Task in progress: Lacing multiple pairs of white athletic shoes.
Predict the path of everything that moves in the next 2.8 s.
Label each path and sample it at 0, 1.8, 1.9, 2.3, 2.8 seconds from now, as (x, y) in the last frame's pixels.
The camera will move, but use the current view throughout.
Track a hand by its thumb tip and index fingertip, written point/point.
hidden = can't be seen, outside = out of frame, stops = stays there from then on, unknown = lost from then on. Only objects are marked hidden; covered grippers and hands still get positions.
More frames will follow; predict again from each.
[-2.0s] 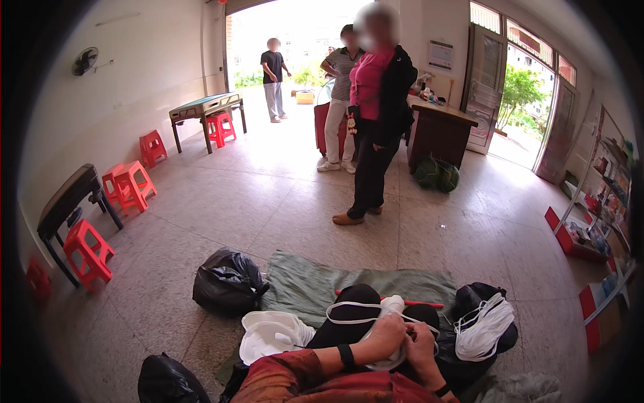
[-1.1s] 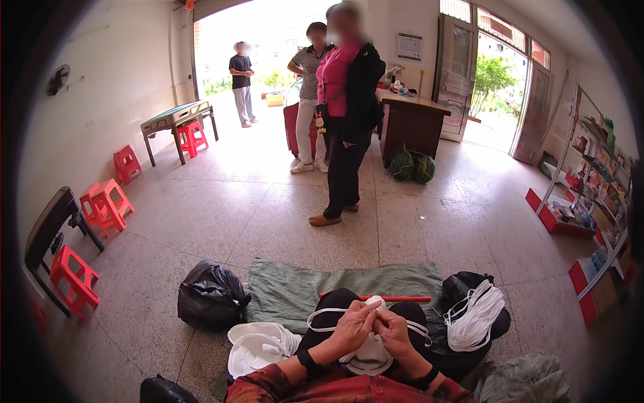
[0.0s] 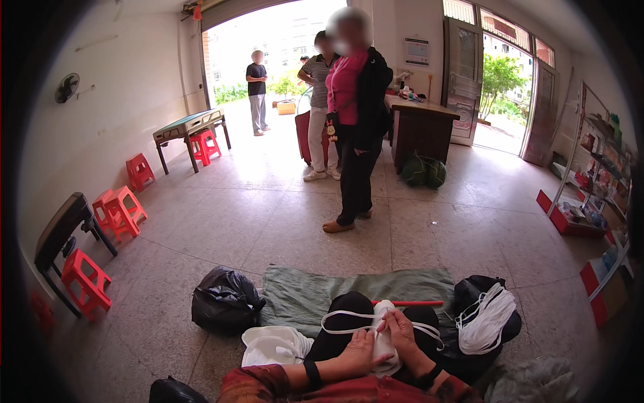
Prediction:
flat white shoelace: (367, 317) (466, 351) (469, 347) (456, 358) (453, 346)
left hand: (390, 357)/(373, 331) (395, 326)/(397, 324) (394, 330)/(397, 325) (393, 336)/(395, 330) (395, 326)/(396, 324)

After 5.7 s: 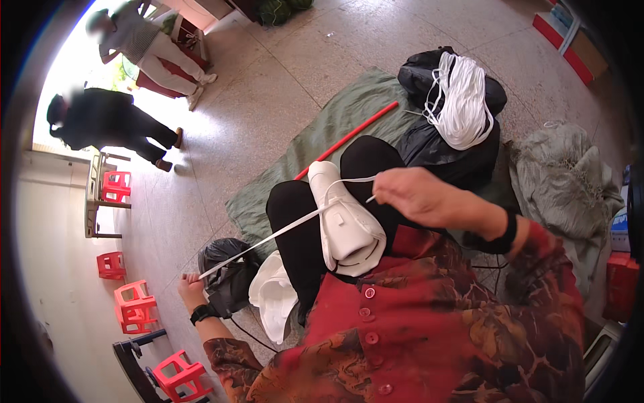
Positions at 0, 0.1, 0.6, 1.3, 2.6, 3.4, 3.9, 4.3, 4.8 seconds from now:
white shoe upper: (344, 220) (344, 220) (344, 220) (338, 220) (343, 216) (325, 271) (338, 249) (345, 221) (348, 219)
flat white shoelace: (327, 207) (326, 206) (333, 198) (326, 201) (327, 202) (324, 225) (325, 233) (349, 231) (362, 222)
left hand: (188, 263)/(190, 270) (172, 257)/(179, 263) (313, 224)/(314, 215) (311, 225)/(311, 225) (327, 227)/(327, 219) (319, 229)/(314, 224) (301, 251)/(309, 272) (316, 205)/(311, 196) (318, 205)/(313, 202)
right hand: (402, 173)/(403, 175) (358, 207)/(363, 206) (356, 197)/(362, 200) (350, 201)/(354, 201) (363, 209)/(357, 205) (348, 264)/(341, 263) (320, 198)/(341, 202) (547, 165)/(533, 210) (512, 149)/(517, 185)

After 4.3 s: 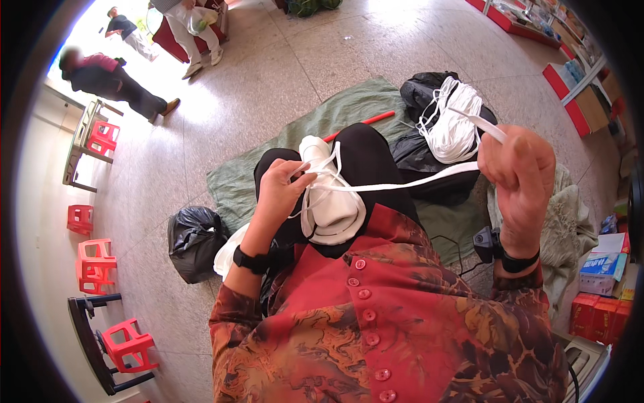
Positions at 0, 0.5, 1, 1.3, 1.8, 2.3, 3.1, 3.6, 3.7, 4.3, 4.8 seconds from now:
flat white shoelace: (340, 187) (352, 185) (350, 180) (339, 184) (332, 171) (299, 178) (319, 181) (324, 182) (325, 183) (317, 182) (317, 182)
left hand: (308, 172)/(304, 164) (308, 174)/(303, 171) (305, 184)/(305, 179) (313, 169)/(313, 170) (317, 166)/(323, 161) (337, 170)/(342, 158) (193, 198)/(195, 210) (243, 198)/(253, 209) (283, 201)/(289, 205) (297, 195)/(298, 194) (299, 193)/(299, 194)
right hand: (520, 134)/(509, 177) (493, 130)/(496, 165) (593, 139)/(582, 141) (456, 172)/(452, 176) (324, 208)/(330, 200) (288, 203)/(297, 207) (483, 87)/(475, 72) (345, 182)/(349, 182) (346, 182)/(351, 181) (338, 184)/(337, 183) (341, 182)/(341, 181)

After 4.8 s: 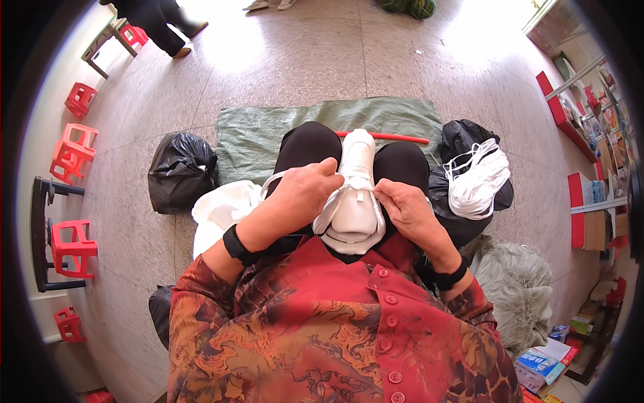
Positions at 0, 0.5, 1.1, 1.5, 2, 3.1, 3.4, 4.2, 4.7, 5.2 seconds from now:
flat white shoelace: (356, 183) (360, 184) (355, 187) (358, 182) (364, 193) (379, 190) (379, 191) (384, 192) (351, 182) (352, 185)
left hand: (333, 186)/(333, 186) (333, 200)/(337, 196) (333, 198)/(336, 188) (339, 202)/(341, 196) (400, 242)/(407, 235) (355, 197)/(354, 196) (355, 193)/(359, 186) (373, 181)/(373, 174) (329, 107)/(323, 107) (338, 154)/(333, 142)
right hand: (379, 195)/(379, 194) (383, 196)/(385, 198) (381, 204)/(379, 200) (378, 204)/(376, 198) (448, 179)/(445, 174) (422, 194)/(421, 197) (418, 198)/(416, 201) (391, 213)/(393, 211) (377, 199)/(378, 196) (372, 198)/(370, 192)

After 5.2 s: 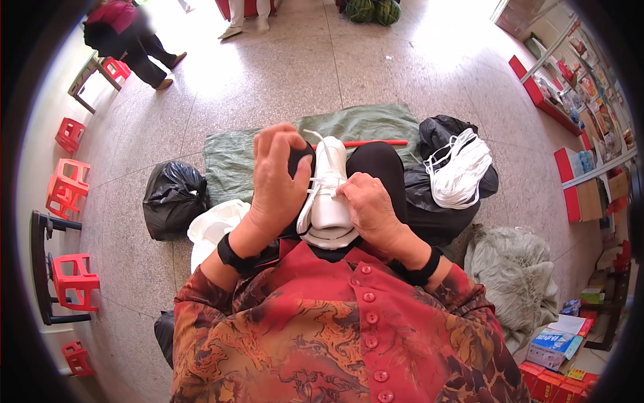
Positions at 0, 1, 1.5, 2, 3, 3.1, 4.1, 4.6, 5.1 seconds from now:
flat white shoelace: (323, 184) (323, 183) (338, 186) (327, 188) (351, 194) (351, 195) (346, 195) (343, 192) (355, 186)
left hand: (305, 157)/(298, 147) (302, 162)/(302, 166) (289, 196)/(293, 173) (309, 180)/(305, 176) (316, 180)/(319, 173) (321, 182)/(322, 175) (350, 161)/(345, 162) (318, 194)/(311, 185) (327, 184)/(324, 185)
right hand: (346, 196)/(343, 190) (339, 185)/(343, 183) (364, 184)/(371, 195) (343, 184)/(352, 180) (536, 194)/(528, 201) (529, 194)/(521, 201) (318, 220)/(325, 209) (291, 246)/(292, 240) (494, 150)/(482, 149)

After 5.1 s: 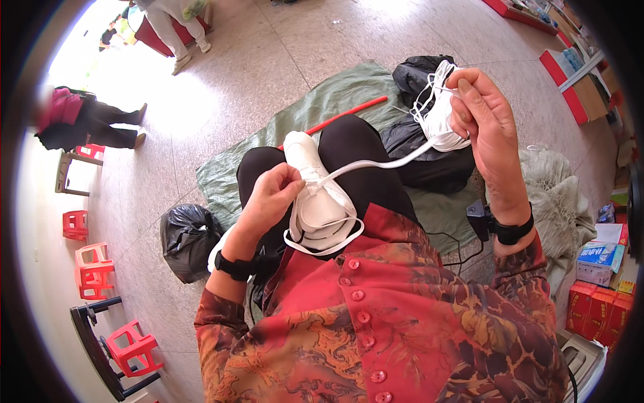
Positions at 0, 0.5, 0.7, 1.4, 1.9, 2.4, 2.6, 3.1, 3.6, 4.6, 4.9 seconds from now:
flat white shoelace: (322, 180) (325, 182) (324, 182) (325, 183) (319, 190) (321, 189) (318, 191) (311, 190) (315, 191) (310, 196) (311, 194)
left hand: (303, 182)/(300, 185) (297, 193)/(294, 191) (293, 186)/(298, 197) (306, 204)/(297, 200) (239, 236)/(231, 211) (306, 203)/(303, 202) (283, 226)/(302, 211) (160, 233)/(166, 226) (157, 223)/(175, 223) (287, 213)/(288, 209) (289, 209)/(290, 206)
right hand: (461, 82)/(445, 86) (504, 73)/(490, 66) (503, 69)/(491, 63) (487, 59)/(482, 56) (474, 60)/(470, 58) (469, 52)/(467, 46) (477, 51)/(473, 47) (365, 180)/(360, 179) (339, 184)/(340, 183) (343, 189)/(344, 187) (342, 189)/(344, 186)

